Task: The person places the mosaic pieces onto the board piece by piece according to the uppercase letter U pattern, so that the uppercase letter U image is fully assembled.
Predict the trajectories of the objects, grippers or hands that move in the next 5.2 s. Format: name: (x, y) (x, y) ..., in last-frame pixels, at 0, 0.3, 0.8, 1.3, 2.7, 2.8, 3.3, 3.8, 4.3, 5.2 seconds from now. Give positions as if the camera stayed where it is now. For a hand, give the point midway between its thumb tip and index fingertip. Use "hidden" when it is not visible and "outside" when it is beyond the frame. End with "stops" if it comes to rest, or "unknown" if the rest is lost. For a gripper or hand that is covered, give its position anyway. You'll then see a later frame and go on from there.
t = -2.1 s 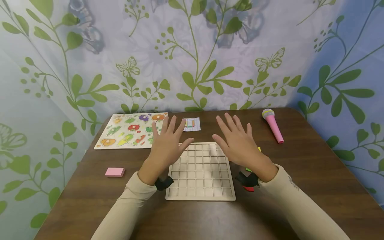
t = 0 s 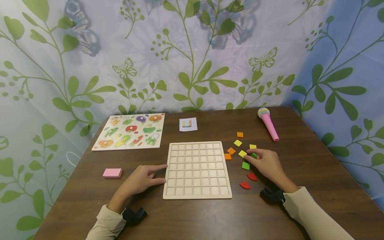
yellow square mosaic tile: (242, 153) (243, 153) (243, 154) (243, 154) (240, 151) (239, 151) (231, 153) (219, 152) (204, 153) (191, 151)
right hand: (249, 156) (249, 156) (249, 157) (249, 157) (246, 154) (245, 155) (236, 156) (224, 154) (209, 154) (195, 152)

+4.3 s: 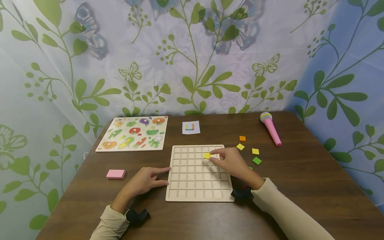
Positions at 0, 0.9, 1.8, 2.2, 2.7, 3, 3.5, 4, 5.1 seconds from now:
yellow square mosaic tile: (207, 155) (195, 154) (181, 152) (184, 154) stops
right hand: (212, 157) (198, 154) (186, 152) (188, 153) (187, 155) (188, 155) (188, 150) (204, 148) (248, 149)

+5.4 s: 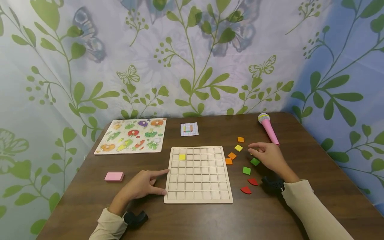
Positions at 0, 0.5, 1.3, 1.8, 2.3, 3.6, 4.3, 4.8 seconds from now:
yellow square mosaic tile: (253, 152) (253, 152) (253, 153) (253, 152) (253, 152) (253, 152) (249, 151) (239, 152)
right hand: (252, 150) (255, 151) (260, 154) (260, 154) (259, 154) (259, 153) (254, 153) (245, 155)

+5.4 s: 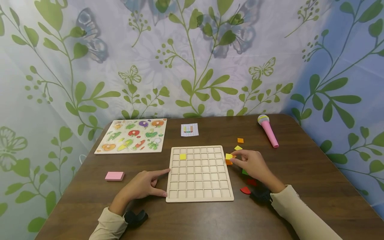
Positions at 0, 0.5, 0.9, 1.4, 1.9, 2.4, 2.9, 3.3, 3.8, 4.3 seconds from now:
yellow square mosaic tile: (229, 157) (223, 157) (215, 156) (206, 155) (198, 155) (189, 159) (184, 161) stops
right hand: (234, 159) (227, 159) (219, 158) (211, 156) (201, 157) (193, 160) (188, 162) stops

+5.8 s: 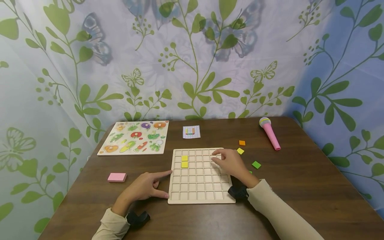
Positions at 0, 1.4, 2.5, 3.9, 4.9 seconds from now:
yellow square mosaic tile: (241, 151) (238, 151) (239, 151) (232, 148) (214, 155)
right hand: (214, 158) (243, 150) (244, 151) (235, 149) (216, 155)

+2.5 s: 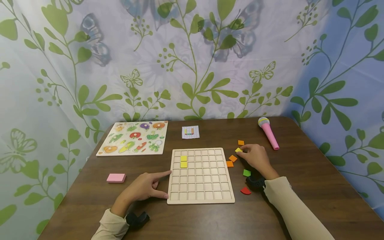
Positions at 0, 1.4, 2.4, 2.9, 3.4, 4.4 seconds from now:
yellow square mosaic tile: (238, 151) (231, 148) (213, 155) (204, 158) (197, 166) (185, 174)
right hand: (242, 152) (234, 149) (215, 156) (207, 160) (199, 168) (187, 175)

